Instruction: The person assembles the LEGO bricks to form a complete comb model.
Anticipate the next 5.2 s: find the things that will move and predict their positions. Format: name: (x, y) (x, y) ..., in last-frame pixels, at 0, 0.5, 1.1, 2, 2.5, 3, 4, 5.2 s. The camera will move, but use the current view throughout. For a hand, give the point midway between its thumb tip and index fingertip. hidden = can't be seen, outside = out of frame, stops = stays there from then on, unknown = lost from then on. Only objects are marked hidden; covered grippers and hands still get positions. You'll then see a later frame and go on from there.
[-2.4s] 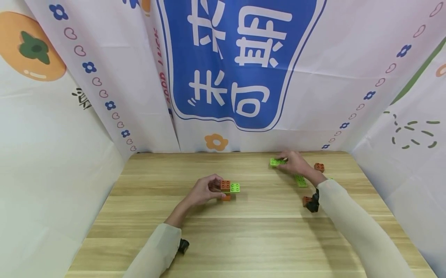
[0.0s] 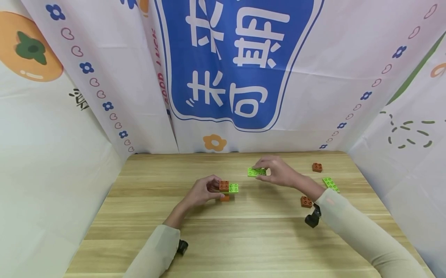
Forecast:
lime green 2x4 LEGO plate: (256, 172) (251, 174) (242, 179) (232, 182) stops
right hand: (248, 174) (242, 176) (233, 181) (223, 184) (221, 186) (220, 185) (220, 185) (249, 182)

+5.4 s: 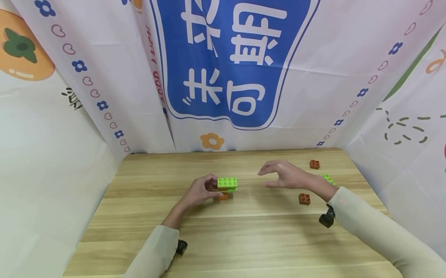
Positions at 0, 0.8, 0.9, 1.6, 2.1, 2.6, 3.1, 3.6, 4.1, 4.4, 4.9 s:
orange-brown 2x2 LEGO brick: (305, 198) (305, 198) (305, 198) (305, 198) (304, 198) (305, 198) (305, 198) (302, 199) (296, 195) (292, 193) (283, 190)
right hand: (255, 181) (280, 187) (283, 188) (294, 198) (296, 200) (296, 200) (296, 199) (294, 199) (289, 195) (284, 194) (275, 191)

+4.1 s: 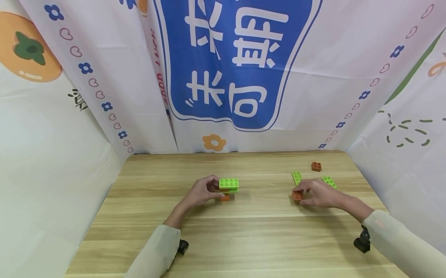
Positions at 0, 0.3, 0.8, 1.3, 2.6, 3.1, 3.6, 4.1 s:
orange-brown 2x2 LEGO brick: (298, 196) (293, 195) (284, 191) (277, 188) (253, 180) (245, 179) (237, 177) (229, 178)
right hand: (290, 197) (286, 195) (276, 192) (269, 190) (246, 181) (237, 179) (229, 178) (221, 179)

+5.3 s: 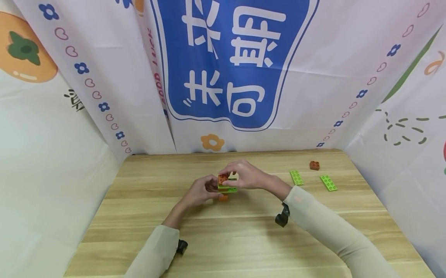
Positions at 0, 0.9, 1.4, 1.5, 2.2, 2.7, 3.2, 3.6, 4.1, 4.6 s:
right hand: (214, 180) (215, 181) (214, 181) (214, 181) (214, 180) (220, 178) (229, 178) (237, 178) (250, 179) (260, 179)

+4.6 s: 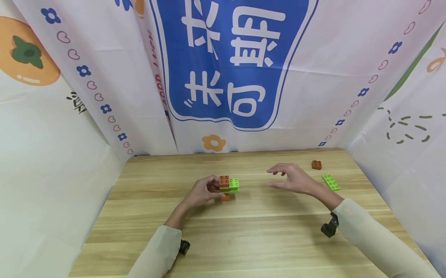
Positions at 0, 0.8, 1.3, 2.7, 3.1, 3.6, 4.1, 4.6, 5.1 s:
lime green 2x4 LEGO plate: (299, 176) (299, 176) (299, 176) (298, 177) (297, 177) (295, 179) (291, 178) (285, 176) (279, 176)
right hand: (262, 179) (277, 176) (284, 174) (289, 177) (288, 177) (285, 178) (282, 178) (276, 177) (270, 177)

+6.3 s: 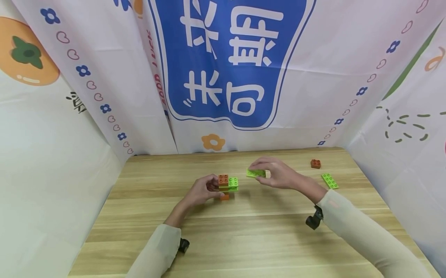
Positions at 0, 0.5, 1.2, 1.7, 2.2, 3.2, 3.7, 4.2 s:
lime green 2x4 LEGO plate: (256, 174) (248, 174) (236, 176) (232, 177) (229, 178) stops
right hand: (246, 174) (238, 175) (227, 178) (223, 179) (220, 178) stops

